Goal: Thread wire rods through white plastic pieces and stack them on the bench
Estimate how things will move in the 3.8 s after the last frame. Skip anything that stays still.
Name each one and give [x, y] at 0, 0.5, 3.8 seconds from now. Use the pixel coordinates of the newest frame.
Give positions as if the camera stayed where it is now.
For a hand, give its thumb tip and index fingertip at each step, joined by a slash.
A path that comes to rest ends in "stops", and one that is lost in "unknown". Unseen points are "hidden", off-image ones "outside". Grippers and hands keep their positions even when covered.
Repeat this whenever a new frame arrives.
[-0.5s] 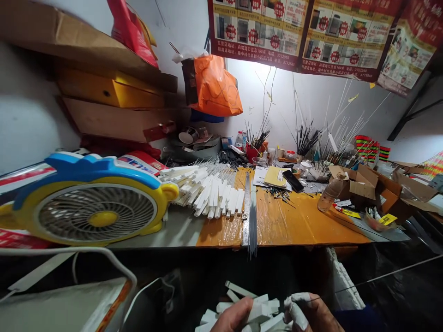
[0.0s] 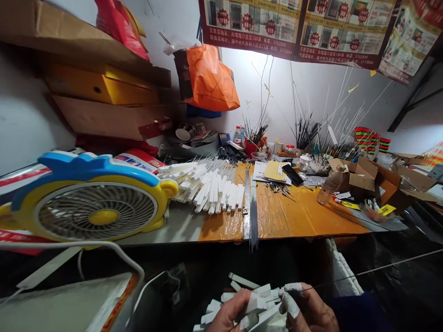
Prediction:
bunch of white plastic pieces: hidden [260, 313] [249, 312]

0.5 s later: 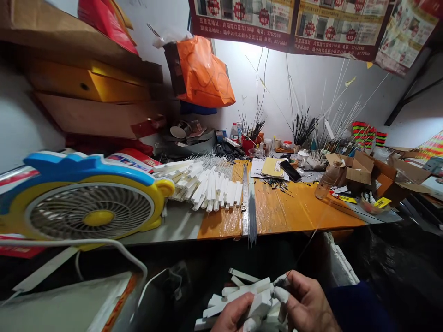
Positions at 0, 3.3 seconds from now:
bunch of white plastic pieces: [260, 304] [248, 304]
left hand: [261, 323]/[264, 316] [247, 307]/[255, 308]

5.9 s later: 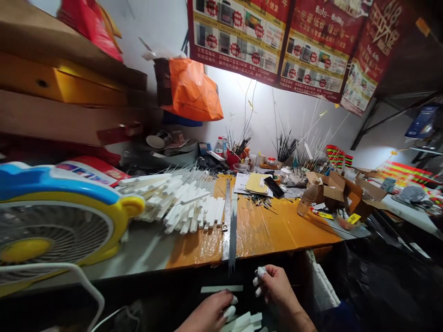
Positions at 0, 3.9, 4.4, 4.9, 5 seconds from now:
bunch of white plastic pieces: [230, 312] outside outside outside outside
thin wire rod: hidden hidden hidden [305, 280] [340, 268]
left hand: [229, 310]/[232, 315] outside outside outside outside

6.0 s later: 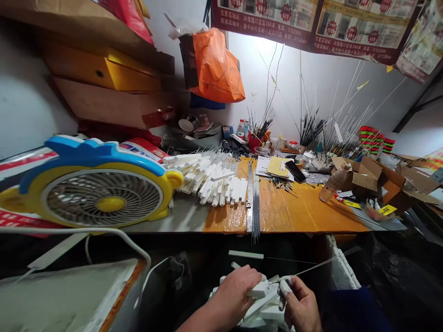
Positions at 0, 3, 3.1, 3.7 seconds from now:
bunch of white plastic pieces: [259, 290] [255, 300] [256, 300] [257, 296]
thin wire rod: [322, 264] hidden [343, 252] [352, 254]
left hand: [257, 288]/[257, 298] [269, 305]/[269, 305] [272, 306]/[272, 309] [262, 299]/[258, 306]

